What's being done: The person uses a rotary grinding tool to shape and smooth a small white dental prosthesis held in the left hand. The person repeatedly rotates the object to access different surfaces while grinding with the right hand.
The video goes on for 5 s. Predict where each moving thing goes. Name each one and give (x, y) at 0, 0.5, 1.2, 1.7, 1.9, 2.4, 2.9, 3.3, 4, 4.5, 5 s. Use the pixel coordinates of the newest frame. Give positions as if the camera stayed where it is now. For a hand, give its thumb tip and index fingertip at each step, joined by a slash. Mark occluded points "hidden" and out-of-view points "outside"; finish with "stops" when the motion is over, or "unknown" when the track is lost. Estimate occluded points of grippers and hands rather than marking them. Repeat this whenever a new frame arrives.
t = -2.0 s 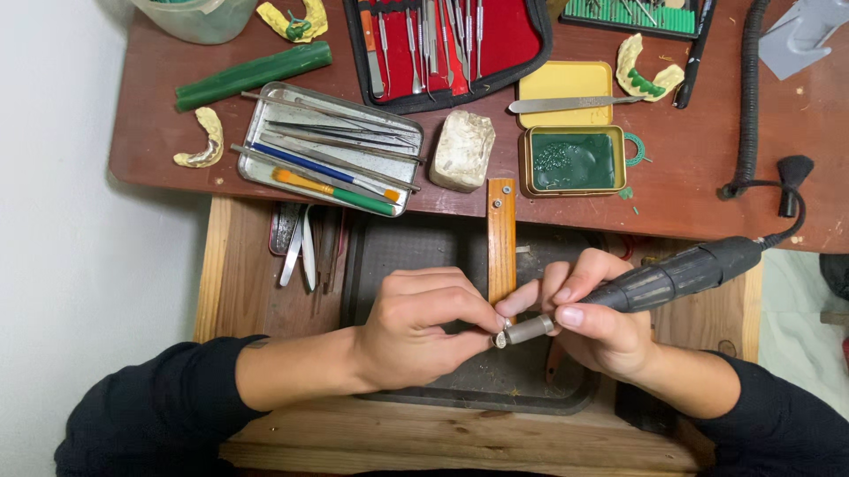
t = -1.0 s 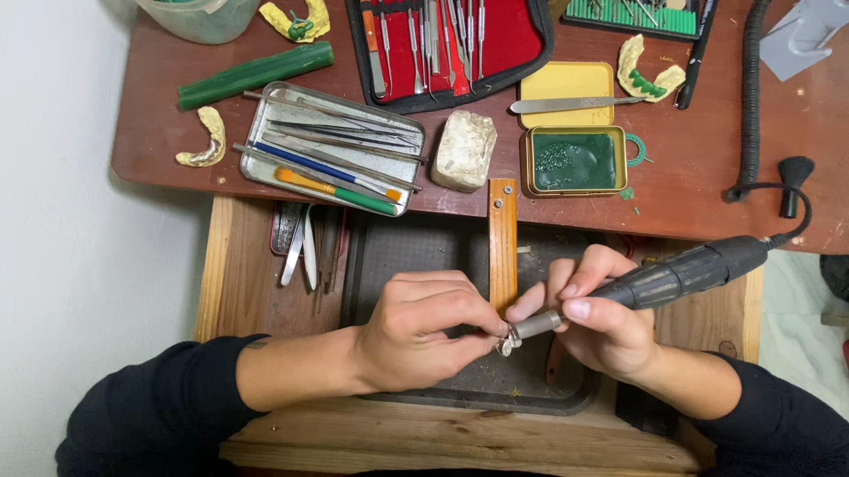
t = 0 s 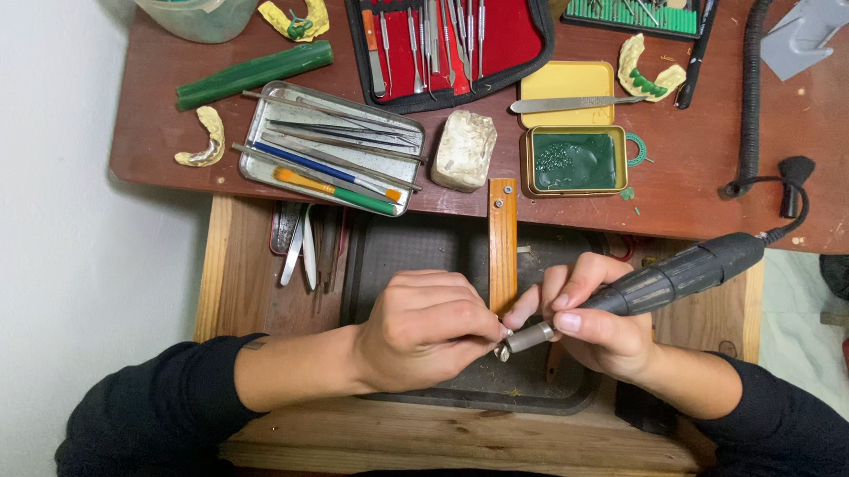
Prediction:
left hand: (502, 321)/(503, 341) (506, 330)/(498, 338) (506, 334)/(497, 343) (505, 332)/(496, 344) (509, 337)/(499, 344) (499, 335)/(502, 345) (500, 334)/(500, 344) (502, 337)/(502, 344) (497, 337)/(499, 345) stops

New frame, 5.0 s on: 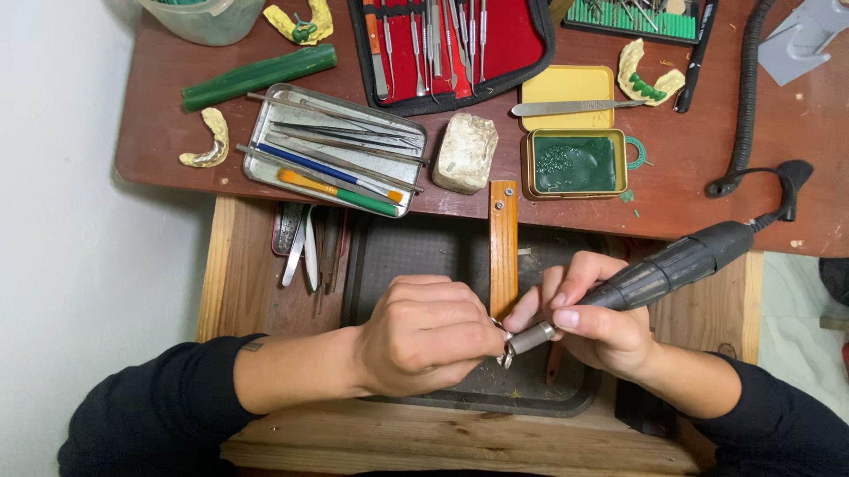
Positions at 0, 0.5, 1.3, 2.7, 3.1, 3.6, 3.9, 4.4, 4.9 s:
black rotary grinding handpiece: (639, 285) (656, 290) (650, 288) (661, 287) (661, 282) (660, 272) (659, 273) (658, 275) (668, 267)
small silvery-white dental prosthesis: (507, 352) (509, 334) (505, 327) (517, 304) (515, 302) (514, 309) (511, 311) (512, 318) (513, 325)
left hand: (494, 338)/(501, 348) (517, 342)/(505, 321) (514, 341)/(502, 318) (518, 329)/(514, 281) (514, 328)/(514, 274) (508, 345)/(510, 286) (509, 348)/(511, 288) (508, 351)/(513, 293) (508, 357)/(519, 298)
right hand: (559, 315)/(562, 308) (580, 326)/(577, 311) (568, 315)/(568, 302) (592, 297)/(588, 285) (586, 290)/(582, 279) (575, 287)/(579, 273) (569, 293)/(577, 281) (570, 293)/(577, 280) (582, 300)/(585, 288)

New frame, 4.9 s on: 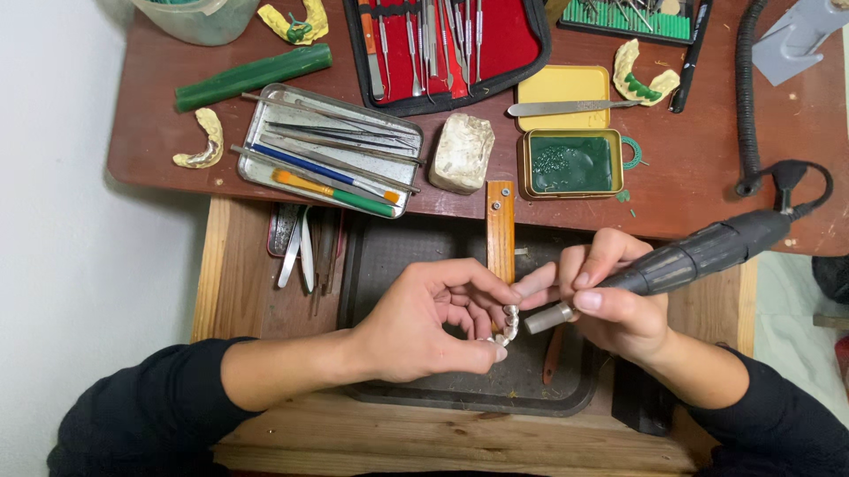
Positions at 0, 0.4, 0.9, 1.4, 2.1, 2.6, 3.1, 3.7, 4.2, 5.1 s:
black rotary grinding handpiece: (665, 269) (654, 261) (647, 257) (644, 261) (642, 261) (642, 263) (642, 261) (650, 261) (654, 263) (661, 273)
left hand: (506, 359)/(517, 300) (502, 366)/(519, 311) (495, 365)/(514, 316) (497, 365)/(519, 319) (498, 365)/(517, 316) (499, 368)/(518, 319) (498, 369)/(519, 319) (502, 367)/(520, 311) stops
right hand: (580, 302)/(583, 290) (566, 312)/(570, 297) (546, 315)/(555, 301) (546, 316)/(554, 301) (550, 313)/(558, 298) (548, 316)/(556, 300) (548, 314)/(557, 301) (570, 306)/(574, 290) (566, 308)/(572, 293) (567, 316)/(574, 300)

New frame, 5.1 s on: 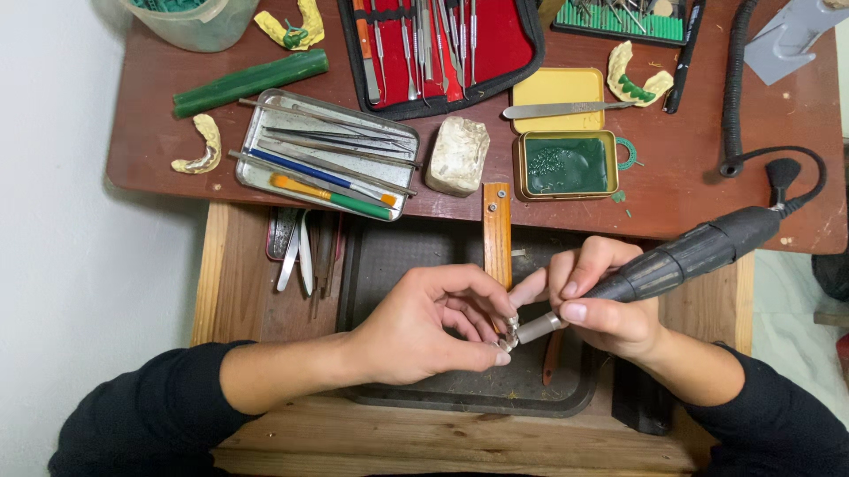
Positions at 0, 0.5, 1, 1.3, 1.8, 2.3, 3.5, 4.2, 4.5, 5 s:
small silvery-white dental prosthesis: (511, 334) (512, 335) (509, 330) (508, 329) (511, 326) (511, 331) (509, 326) (509, 308) (508, 299) (508, 314)
left hand: (505, 363)/(514, 310) (507, 365)/(516, 312) (506, 353)/(513, 309) (504, 354)/(513, 309) (506, 358)/(511, 307) (507, 361)/(513, 309) (506, 358)/(508, 306) (506, 340)/(507, 285) (507, 324)/(504, 278) (505, 317)/(500, 273)
right hand: (563, 316)/(570, 299) (562, 317)/(570, 300) (566, 316)/(571, 300) (558, 318)/(567, 304) (570, 307)/(575, 291) (562, 310)/(567, 295) (573, 299)/(578, 285) (580, 286)/(583, 276) (574, 284)/(580, 273) (579, 291)/(581, 278)

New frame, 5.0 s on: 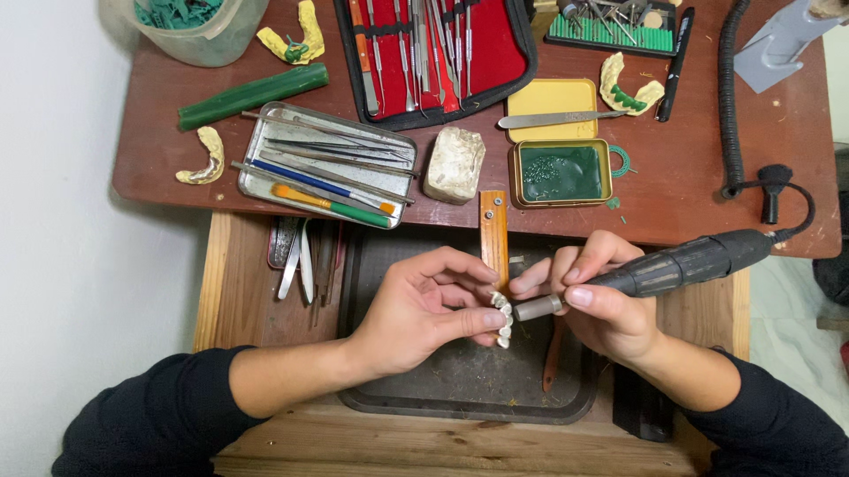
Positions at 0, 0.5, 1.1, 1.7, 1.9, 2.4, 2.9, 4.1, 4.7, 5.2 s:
black rotary grinding handpiece: (651, 274) (642, 270) (633, 271) (634, 273) (635, 275) (642, 272) (642, 271) (642, 273) (641, 282) (632, 286)
small silvery-white dental prosthesis: (504, 319) (509, 325) (512, 333) (511, 334) (512, 335) (510, 332) (511, 333) (506, 336) (511, 320) (512, 315)
left hand: (501, 323)/(496, 279) (496, 316)/(496, 294) (499, 322)/(500, 298) (499, 320)/(497, 297) (498, 321)/(498, 296) (499, 322)/(499, 297) (500, 321)/(499, 300) (498, 322)/(499, 302) (496, 313)/(488, 301) (489, 310)/(475, 301)
right hand: (574, 296)/(576, 283) (566, 296)/(566, 283) (558, 299)/(561, 287) (555, 305)/(559, 292) (553, 304)/(560, 293) (566, 301)/(564, 288) (558, 301)/(565, 290) (558, 305)/(563, 295) (558, 296)/(563, 285) (548, 296)/(563, 288)

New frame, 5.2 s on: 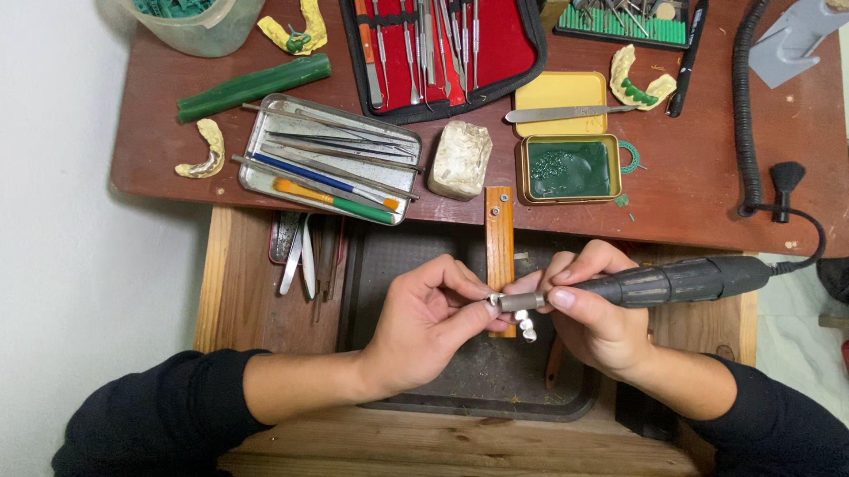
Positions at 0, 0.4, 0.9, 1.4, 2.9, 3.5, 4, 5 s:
small silvery-white dental prosthesis: (519, 315) (519, 313) (518, 310) (520, 315) (522, 322) (522, 330) stops
left hand: (495, 310)/(481, 300) (494, 312)/(477, 308) (492, 308)/(477, 304) (498, 315)/(477, 312) (500, 320)/(485, 316) (504, 327)/(489, 325) stops
right hand: (555, 296)/(571, 288) (557, 295)/(570, 285) (555, 300)/(564, 288) (578, 292)/(581, 285) (566, 293)/(576, 291) (569, 287)/(578, 282) (570, 303)/(578, 296) (570, 303)/(583, 296)

